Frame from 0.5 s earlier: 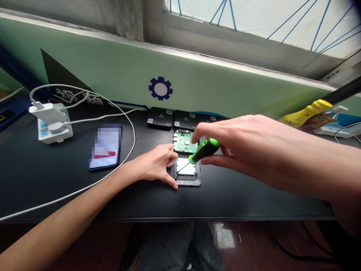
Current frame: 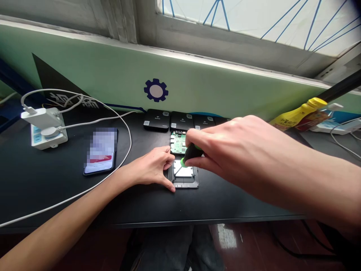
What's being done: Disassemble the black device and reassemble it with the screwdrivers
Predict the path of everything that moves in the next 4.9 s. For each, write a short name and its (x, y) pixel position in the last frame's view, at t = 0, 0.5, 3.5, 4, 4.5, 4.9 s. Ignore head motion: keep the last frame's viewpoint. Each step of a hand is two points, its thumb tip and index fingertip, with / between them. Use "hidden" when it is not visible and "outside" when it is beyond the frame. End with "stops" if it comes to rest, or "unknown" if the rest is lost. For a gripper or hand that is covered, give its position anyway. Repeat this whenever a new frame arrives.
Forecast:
lime green and black screwdriver: (190, 154) (254, 142) (232, 155) stops
right hand: (198, 157)/(210, 157) (258, 145)/(261, 139) (193, 155)/(192, 155) (192, 157)/(196, 159) (195, 154)/(198, 157) (202, 158)/(201, 158)

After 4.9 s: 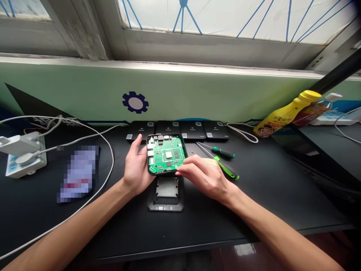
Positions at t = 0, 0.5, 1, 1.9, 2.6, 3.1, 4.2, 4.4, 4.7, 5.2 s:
black device body with green circuit board: (166, 154) (155, 153) (149, 148) (150, 151) (152, 150) (151, 151) (161, 155) (159, 156) (155, 154) (162, 158)
black device cover with metal plate and label: (167, 193) (167, 193) (166, 191) (172, 178) (175, 171) (175, 171) (190, 160) (193, 156) (208, 143) (210, 151)
left hand: (147, 134)/(168, 138) (136, 135)/(162, 132) (127, 134)/(155, 130) (130, 135)/(154, 130) (133, 135)/(155, 131) (133, 135)/(154, 131) (139, 142)/(160, 133) (138, 143)/(158, 134) (130, 142)/(153, 133) (143, 144)/(164, 141)
right hand: (180, 174)/(180, 173) (187, 170)/(183, 165) (167, 226)/(162, 173) (182, 194)/(170, 170) (184, 189)/(176, 161) (183, 181)/(181, 176) (170, 173)/(197, 135) (178, 167)/(200, 133) (222, 135)/(196, 135) (232, 137)/(186, 145)

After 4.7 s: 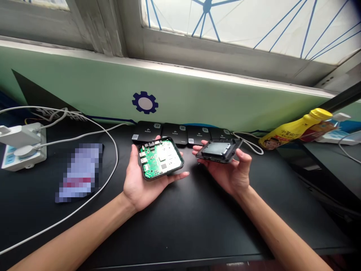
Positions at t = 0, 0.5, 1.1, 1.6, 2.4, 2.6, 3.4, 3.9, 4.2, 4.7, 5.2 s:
black device body with green circuit board: (161, 157) (168, 163) (172, 165) (165, 167) (172, 174) (172, 174) (171, 173) (176, 171) (178, 172) (185, 178) (186, 178)
black device cover with metal plate and label: (217, 151) (221, 161) (235, 150) (187, 177) (177, 175) (178, 174) (177, 174) (179, 171) (182, 174) (186, 178) (187, 177)
left hand: (138, 144)/(161, 136) (150, 146)/(171, 145) (158, 149)/(180, 149) (163, 151)/(180, 146) (167, 155)/(185, 151) (168, 156)/(185, 150) (171, 160)/(185, 149) (179, 168)/(184, 152) (180, 170)/(185, 154) (184, 175)/(189, 158) (185, 175)/(192, 166)
right hand: (234, 146)/(206, 142) (249, 150)/(196, 152) (262, 151)/(221, 135) (187, 199)/(189, 155) (180, 195)/(183, 158) (179, 196)/(182, 160) (176, 197)/(182, 161) (180, 192)/(184, 159) (184, 188)/(188, 155) (193, 170)/(188, 168) (195, 169)/(193, 170)

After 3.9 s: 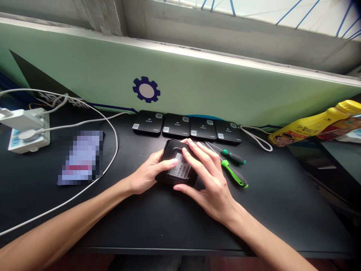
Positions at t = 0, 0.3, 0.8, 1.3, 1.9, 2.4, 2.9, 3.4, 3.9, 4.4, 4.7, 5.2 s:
black device body with green circuit board: (175, 163) (177, 164) (184, 171) (185, 170) (188, 171) (187, 175) (181, 164) (185, 164) (184, 162) stops
black device cover with metal plate and label: (178, 163) (181, 166) (185, 171) (185, 170) (188, 171) (187, 174) (181, 162) (184, 159) stops
left hand: (178, 160)/(184, 144) (179, 162)/(186, 146) (182, 167)/(190, 151) (183, 167)/(192, 159) (181, 160)/(182, 160) (181, 159)/(181, 163) (173, 145)/(173, 155) (181, 170)/(183, 153) (181, 170)/(182, 153) (182, 170)/(180, 155) (181, 171)/(180, 156) (181, 174)/(181, 152)
right hand: (178, 184)/(183, 151) (182, 181)/(188, 147) (193, 163)/(188, 161) (195, 161)/(192, 163) (196, 159)/(194, 161) (193, 162)/(194, 166) (189, 166)/(187, 175) (191, 161)/(189, 170) (191, 161)/(191, 170) (197, 156)/(190, 170) (194, 160)/(190, 174) (189, 167)/(191, 169)

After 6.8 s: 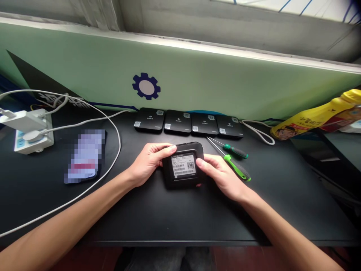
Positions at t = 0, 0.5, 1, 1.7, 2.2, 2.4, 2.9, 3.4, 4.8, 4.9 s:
black device body with green circuit board: (184, 166) (188, 170) (189, 171) (186, 168) (188, 174) (186, 175) (186, 171) (183, 174) (189, 161) (186, 154)
black device cover with metal plate and label: (184, 166) (188, 170) (189, 172) (187, 167) (188, 173) (186, 174) (186, 170) (184, 173) (188, 160) (185, 152)
left hand: (178, 147)/(183, 152) (182, 152)/(187, 153) (182, 152)/(188, 155) (179, 145)/(183, 155) (181, 150)/(183, 159) (181, 150)/(182, 160) (179, 147)/(182, 156) (180, 150)/(183, 150) (175, 143)/(178, 152) (172, 140)/(176, 147)
right hand: (196, 160)/(184, 163) (201, 154)/(190, 156) (201, 155)/(192, 158) (199, 154)/(189, 158) (201, 154)/(197, 165) (200, 155)/(199, 171) (200, 155)/(194, 166) (196, 160)/(185, 163) unknown

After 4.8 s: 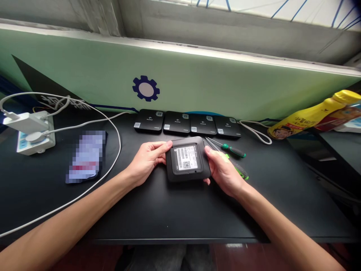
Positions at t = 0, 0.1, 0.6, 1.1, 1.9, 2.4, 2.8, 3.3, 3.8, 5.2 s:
black device body with green circuit board: (187, 160) (185, 153) (187, 159) (186, 168) (182, 173) (185, 173) (184, 172) (185, 171) (183, 168) (183, 169)
black device cover with metal plate and label: (187, 159) (184, 151) (188, 159) (187, 167) (183, 171) (185, 172) (184, 170) (185, 168) (182, 165) (183, 166)
tiny screw: hidden hidden hidden hidden (201, 152) (200, 152) (199, 152) (199, 150) (192, 156) hidden
left hand: (174, 142)/(177, 151) (171, 140)/(175, 147) (176, 144)/(179, 153) (179, 150)/(177, 160) (186, 181)/(186, 153) (185, 194)/(191, 155) (185, 192)/(189, 153) (187, 191)/(188, 151) (186, 187)/(185, 148) (185, 188)/(187, 150)

